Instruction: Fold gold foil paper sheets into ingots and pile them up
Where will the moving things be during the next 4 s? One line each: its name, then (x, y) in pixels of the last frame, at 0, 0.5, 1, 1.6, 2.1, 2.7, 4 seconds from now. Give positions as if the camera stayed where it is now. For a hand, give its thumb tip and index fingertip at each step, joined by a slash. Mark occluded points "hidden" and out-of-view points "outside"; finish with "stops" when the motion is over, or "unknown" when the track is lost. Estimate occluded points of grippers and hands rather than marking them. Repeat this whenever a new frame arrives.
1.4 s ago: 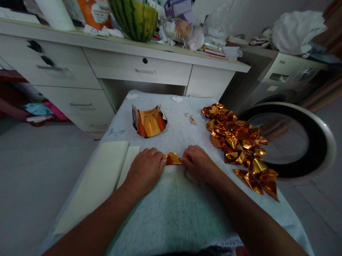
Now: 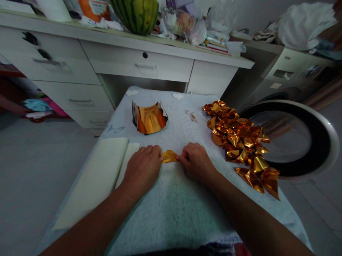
left hand: (161, 158)/(159, 158) (159, 158)/(160, 159) (157, 159)/(160, 158) (160, 161)/(159, 160) (161, 160)/(159, 160) (159, 159)/(160, 158) (155, 161)/(163, 162)
right hand: (178, 156)/(184, 160) (175, 157)/(173, 160) (165, 159)/(173, 157) (166, 157)/(173, 156) (165, 159)/(172, 156) (170, 157)/(173, 157) (186, 155)/(184, 149)

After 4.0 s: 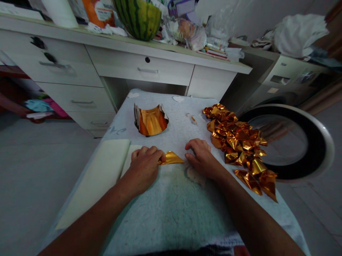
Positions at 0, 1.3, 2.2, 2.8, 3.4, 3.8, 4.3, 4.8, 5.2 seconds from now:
left hand: (156, 163)/(164, 163) (163, 157)/(168, 152) (162, 156)/(169, 151) (161, 154)/(165, 149) (161, 157)/(168, 151) (163, 160)/(169, 153) (163, 160)/(170, 151) (165, 151)/(170, 149) (166, 151)/(170, 153)
right hand: (186, 156)/(184, 151) (180, 154)/(177, 155) (182, 155)/(179, 154) (180, 156)/(176, 155) (180, 156)/(177, 154) (183, 154)/(179, 150) (182, 155)/(177, 150) (181, 154)/(178, 150) (179, 157)/(176, 154)

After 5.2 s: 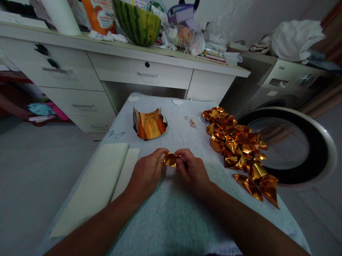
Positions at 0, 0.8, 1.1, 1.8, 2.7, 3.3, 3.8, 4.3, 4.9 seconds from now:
gold foil paper ingot: (170, 160) (171, 160) (171, 160) (172, 160) (173, 159) (187, 146) (249, 123) (245, 130) (245, 130)
left hand: (165, 155)/(169, 157) (165, 157)/(170, 156) (165, 157)/(169, 157) (165, 156)/(170, 155) (165, 156)/(169, 154) (168, 156)/(167, 147) (168, 159)/(169, 152) (167, 162)/(170, 161) (160, 160)/(163, 163)
right hand: (177, 161)/(174, 158) (180, 160)/(175, 155) (179, 162)/(174, 158) (179, 162)/(174, 156) (181, 162)/(179, 154) (198, 149)/(199, 148) (253, 135)/(258, 130) (219, 137)/(218, 133) (167, 137)/(172, 140)

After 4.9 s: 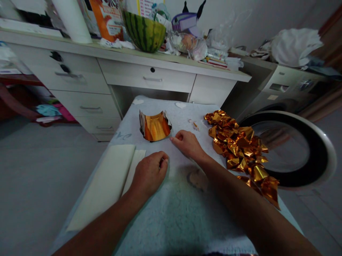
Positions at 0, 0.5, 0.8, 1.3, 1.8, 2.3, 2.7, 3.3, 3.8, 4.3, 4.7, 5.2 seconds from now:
gold foil paper sheet: (156, 127) (156, 128) (160, 135) (178, 150) (181, 150) (184, 151) (184, 152) (184, 167) (184, 173) (184, 174) (177, 167) (175, 167)
left hand: (166, 162)/(168, 165) (164, 160)/(167, 164) (167, 160)/(169, 163) (162, 154)/(161, 145) (163, 153)/(160, 144) (164, 157)/(165, 150) (160, 154)/(164, 151) (162, 155)/(166, 152) (166, 163)/(172, 160) (178, 179)/(181, 179) (175, 168)/(174, 169) (168, 165)/(168, 154)
right hand: (171, 139)/(176, 142) (169, 133)/(170, 139) (176, 137)/(175, 141) (194, 144)/(194, 149) (199, 140)/(196, 148) (202, 139)/(201, 148) (205, 142)/(199, 145) (201, 167)/(195, 163) (198, 172)/(192, 171) (195, 169)/(192, 171) (182, 157)/(181, 158) (178, 158)/(179, 153)

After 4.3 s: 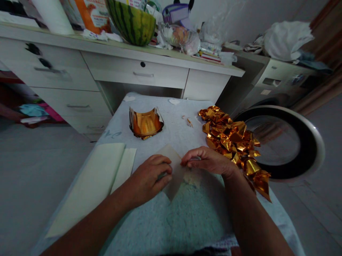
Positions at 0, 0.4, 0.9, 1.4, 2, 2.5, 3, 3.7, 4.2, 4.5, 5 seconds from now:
gold foil paper sheet: (174, 171) (168, 164) (166, 165) (167, 166) (171, 166) (171, 166) (171, 166) (171, 166) (169, 168) stops
left hand: (170, 176)/(173, 176) (166, 166)/(166, 166) (160, 163)/(160, 151) (160, 164)/(165, 155) (165, 159)/(166, 156) (165, 159)/(166, 162) (165, 159)/(165, 163) (164, 159)/(163, 164) (162, 161)/(160, 167) (161, 163)/(157, 166) (160, 161)/(157, 161)
right hand: (187, 166)/(184, 168) (174, 154)/(174, 155) (171, 155)/(172, 150) (172, 158)/(172, 151) (178, 151)/(182, 155) (179, 151)/(181, 155) (180, 153)/(181, 154) (179, 152)/(180, 155) (179, 155)/(178, 158) stops

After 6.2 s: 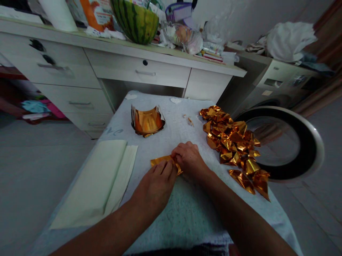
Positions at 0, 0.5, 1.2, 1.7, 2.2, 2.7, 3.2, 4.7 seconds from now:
left hand: (165, 177)/(176, 167) (161, 185)/(174, 174) (157, 197)/(162, 186) (155, 199)/(161, 187) (154, 199)/(161, 187) (153, 198)/(162, 187) (150, 198)/(159, 189) (166, 177)/(168, 178)
right hand: (177, 155)/(172, 159) (177, 163)/(173, 160) (170, 176)/(171, 158) (184, 171)/(174, 157) (183, 171)/(176, 157) (173, 176)/(174, 152) (191, 170)/(176, 150) (179, 176)/(177, 170)

